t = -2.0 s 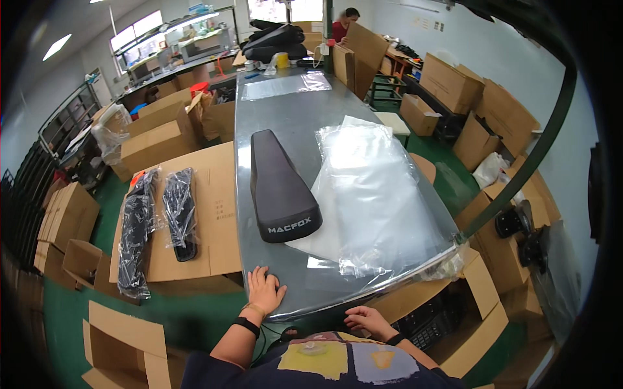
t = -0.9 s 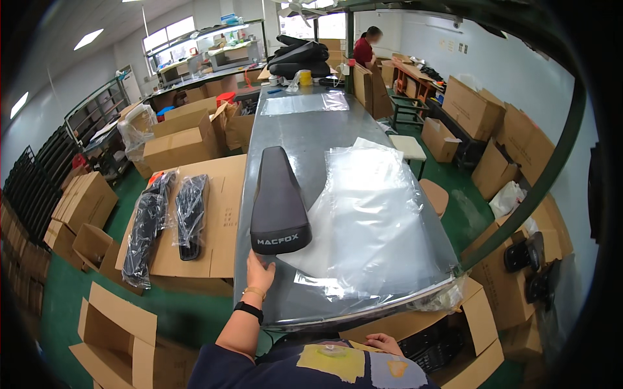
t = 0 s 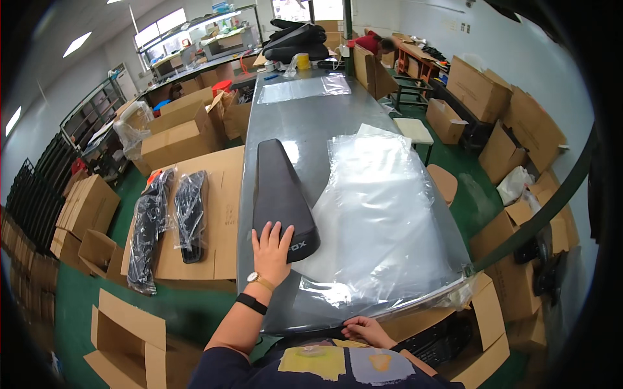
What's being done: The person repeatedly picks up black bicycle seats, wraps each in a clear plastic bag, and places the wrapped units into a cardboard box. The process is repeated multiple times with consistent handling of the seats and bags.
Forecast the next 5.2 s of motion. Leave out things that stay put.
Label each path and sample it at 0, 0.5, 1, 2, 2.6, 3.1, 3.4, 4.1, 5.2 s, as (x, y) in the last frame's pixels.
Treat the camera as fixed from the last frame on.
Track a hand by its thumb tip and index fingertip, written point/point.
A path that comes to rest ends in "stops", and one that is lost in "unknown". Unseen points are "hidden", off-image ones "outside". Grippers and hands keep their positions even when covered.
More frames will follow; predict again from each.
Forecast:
black bicycle seat: (282, 199) (214, 204) (335, 287) (427, 343) (413, 344) (405, 337) (382, 314) (342, 264) (325, 271)
clear plastic bag: (375, 219) (375, 219) (375, 219) (370, 232) (374, 222) (368, 213) (241, 221) (207, 256) (239, 246)
left hand: (284, 256)/(285, 226) (204, 251)/(207, 236) (238, 306)/(255, 284) (342, 320)/(341, 310) (348, 321)/(346, 308) (315, 258)/(317, 261) (161, 228)/(163, 229) (185, 263)/(189, 262) (179, 245)/(187, 240)
right hand: (350, 326)/(347, 324) (367, 321)/(364, 318) (430, 266)/(434, 219) (460, 358)/(446, 349) (449, 358)/(439, 347) (438, 351)/(428, 346) (412, 309)/(407, 309) (347, 238)/(360, 239) (281, 227)/(279, 215)

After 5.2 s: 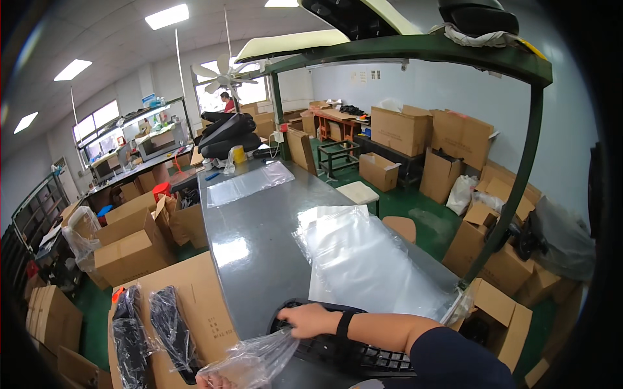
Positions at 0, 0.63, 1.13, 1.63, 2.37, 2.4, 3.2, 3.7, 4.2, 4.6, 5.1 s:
black bicycle seat: (350, 350) (350, 350) (350, 350) (350, 350) (350, 350) (350, 350) (350, 350) (350, 350) (368, 348) (350, 341) (313, 334)
clear plastic bag: (255, 360) (259, 339) (227, 294) (241, 298) (260, 313) (260, 313) (306, 313) (320, 314) (342, 302) (343, 304) (343, 329)
left hand: (201, 379)/(209, 373) (255, 377)/(251, 379) (188, 332)/(188, 321) (259, 350)/(266, 350) (281, 359)/(301, 370) (285, 360)/(304, 372) (334, 370)/(329, 373) (339, 360)/(332, 367) (342, 344)/(340, 345) (362, 327)/(359, 325) (400, 343)/(394, 341)
right hand: (293, 331)/(284, 320) (257, 309)/(266, 318) (260, 280)/(262, 290) (287, 302)/(296, 307) (300, 311)/(312, 322) (301, 312)/(313, 322) (361, 309)/(359, 305) (460, 347)/(461, 350) outside/(430, 381) (415, 374)/(410, 362) (388, 370)/(380, 356)

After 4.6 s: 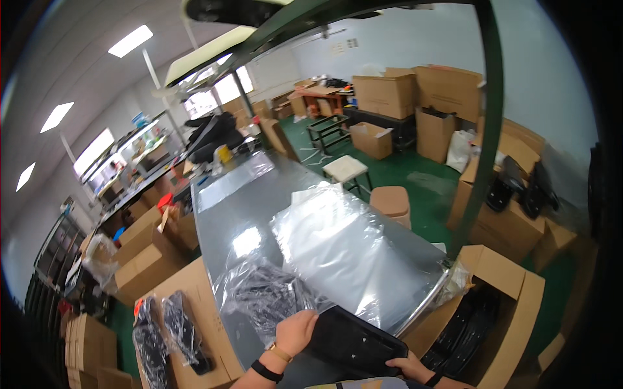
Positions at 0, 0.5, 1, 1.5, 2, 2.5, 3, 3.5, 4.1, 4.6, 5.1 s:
black bicycle seat: (326, 326) (287, 319) (291, 320) (221, 324) (179, 373) (203, 351) (189, 346) stops
clear plastic bag: (268, 297) (267, 318) (274, 318) (201, 306) (172, 373) (195, 355) (186, 348) (191, 347) stops
left hand: (316, 316)/(316, 314) (351, 337)/(346, 334) (281, 360)/(266, 336) (179, 342)/(180, 329) (129, 379)/(135, 366) (171, 337)/(174, 338) (192, 357)/(176, 350) outside (340, 374)/(342, 349) (325, 383)/(325, 352) (326, 379)/(327, 352)
right hand: (388, 365)/(386, 350) (348, 361)/(345, 344) (357, 352)/(345, 342) (298, 368)/(289, 359) (212, 381)/(219, 363) (210, 372)/(221, 361) (229, 386)/(235, 380) outside (430, 378)/(429, 378) (435, 364)/(437, 366) (445, 368)/(446, 362)

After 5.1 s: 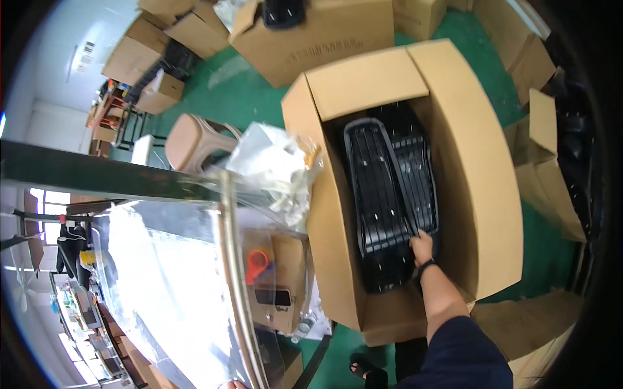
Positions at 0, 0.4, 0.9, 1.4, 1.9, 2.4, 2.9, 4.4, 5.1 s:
black bicycle seat: (380, 202) (442, 241) outside (160, 367) (148, 353) stops
black bicycle seat: (417, 180) (417, 180) (417, 180) (417, 180) (417, 180) (417, 180) (417, 180) (458, 253) hidden
left hand: outside/(235, 383) (280, 382)/(239, 373) outside/(286, 373) outside (168, 380)/(174, 375) (218, 373)/(219, 369) (269, 372)/(245, 366) (286, 366)/(258, 362) outside
right hand: (413, 242)/(409, 232) (448, 288)/(440, 268) outside (177, 377)/(183, 373) (297, 383)/(296, 375) (362, 379)/(362, 371) (429, 282)/(425, 278) (510, 315)/(498, 307) unknown

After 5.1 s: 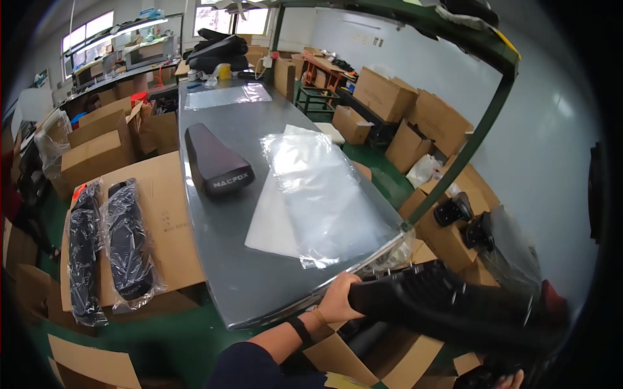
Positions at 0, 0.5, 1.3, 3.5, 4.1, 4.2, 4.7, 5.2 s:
black bicycle seat: (453, 306) (333, 226) (300, 232) (334, 285) (427, 302) (426, 305) (395, 286) (335, 259)
clear plastic bag: (321, 194) (321, 194) (321, 194) (321, 194) (321, 194) (333, 204) (328, 199) (154, 261)
left hand: (366, 307)/(359, 279) (307, 298)/(306, 288) (256, 287)/(261, 288) (249, 271)/(261, 269) (346, 234)/(341, 232) (344, 234)/(338, 234) (317, 178)/(319, 189) (51, 332)/(56, 330)

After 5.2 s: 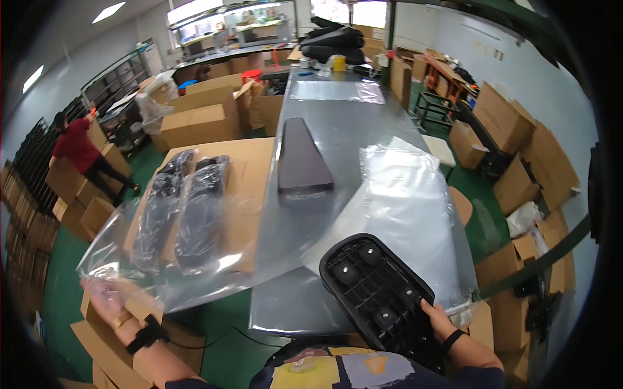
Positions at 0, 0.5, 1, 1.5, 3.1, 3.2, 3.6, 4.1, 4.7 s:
black bicycle seat: (385, 301) (342, 285) (334, 276) (334, 276) (334, 276) (334, 276) (334, 276) (334, 276) (360, 306)
clear plastic bag: (204, 248) (189, 304) (241, 311) (245, 308) (266, 240) (266, 240) (273, 249) (296, 246) (304, 255)
left hand: (87, 277)/(93, 277) (189, 309)/(196, 312) (295, 299)/(309, 297) (210, 294)/(217, 304) (270, 268)/(268, 270) (272, 269)/(268, 271) (296, 295)/(296, 301) (304, 305)/(294, 305) (321, 297)/(318, 296)
right hand: (423, 301)/(415, 307) (363, 265)/(367, 268) (303, 301)/(312, 297) (307, 267)/(306, 254) (311, 224)/(324, 231) (315, 224)/(328, 232) (322, 231)/(337, 241) (371, 256)/(370, 253) (433, 350)/(422, 349)

